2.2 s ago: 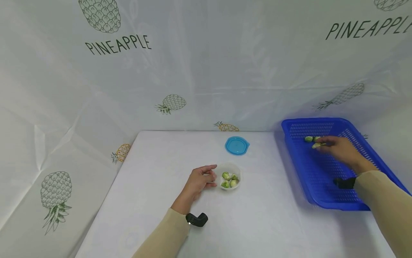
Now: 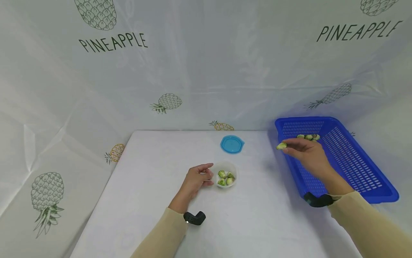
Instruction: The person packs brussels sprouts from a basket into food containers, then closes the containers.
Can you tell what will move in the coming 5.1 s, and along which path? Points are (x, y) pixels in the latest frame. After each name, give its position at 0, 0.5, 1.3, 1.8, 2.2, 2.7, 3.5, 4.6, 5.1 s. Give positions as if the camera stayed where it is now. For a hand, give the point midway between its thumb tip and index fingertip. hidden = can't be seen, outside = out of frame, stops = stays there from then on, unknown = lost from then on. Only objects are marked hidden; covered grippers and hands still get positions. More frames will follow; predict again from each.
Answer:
small pale green brussels sprout: (282, 146) (272, 151) (255, 157) (242, 162) (232, 166) (228, 167) (224, 171) (221, 173) (221, 173)
right hand: (287, 147) (276, 152) (260, 159) (246, 164) (235, 168) (231, 169) (225, 173) stops

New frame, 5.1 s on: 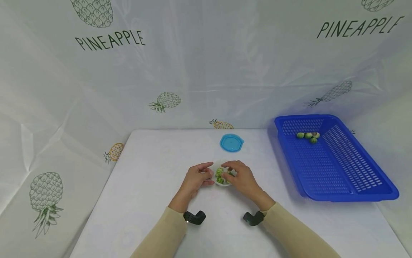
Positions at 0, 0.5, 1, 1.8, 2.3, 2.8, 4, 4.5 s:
right hand: (223, 172) (225, 170) (229, 165) (243, 152) (269, 132) (293, 126) (317, 137) (316, 140)

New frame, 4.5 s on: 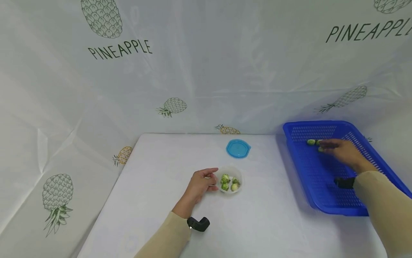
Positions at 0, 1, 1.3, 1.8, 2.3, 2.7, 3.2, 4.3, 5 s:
round green brussels sprout: (321, 149) (314, 154) (313, 155) (311, 150) (311, 144) (311, 143) (307, 141) (277, 146) (256, 158)
right hand: (327, 147) (320, 154) (319, 156) (315, 150) (315, 143) (315, 143) (313, 141) (281, 148) (259, 160)

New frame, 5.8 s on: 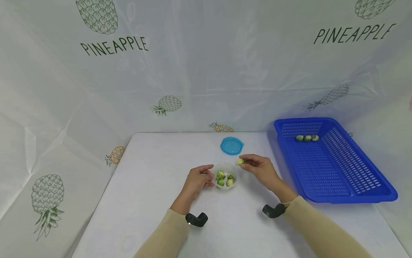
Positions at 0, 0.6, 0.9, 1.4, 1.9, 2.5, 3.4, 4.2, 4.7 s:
round green brussels sprout: (239, 162) (234, 165) (231, 166) (230, 167) (226, 171) stops
right hand: (242, 164) (236, 167) (233, 169) (231, 169) (231, 169) (232, 168) (234, 167) (240, 162) (257, 150)

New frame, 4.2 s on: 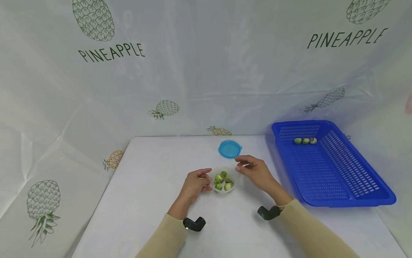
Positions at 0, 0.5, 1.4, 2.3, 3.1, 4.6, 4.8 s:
right hand: (237, 165) (254, 153) (300, 128) (317, 131) (317, 137) (314, 145) (314, 148)

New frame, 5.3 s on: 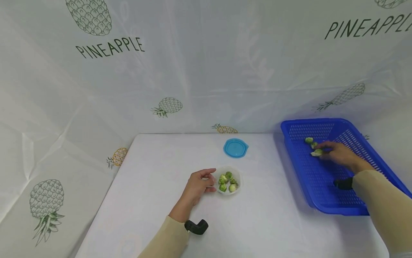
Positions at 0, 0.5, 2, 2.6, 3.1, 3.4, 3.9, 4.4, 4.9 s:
large leafy brussels sprout: (317, 153) (312, 151) (308, 143) (303, 144) (293, 147) (285, 150) (266, 156) (249, 160) (237, 166)
right hand: (323, 154) (316, 152) (313, 144) (309, 144) (298, 148) (289, 151) (272, 157) (253, 162) (240, 168)

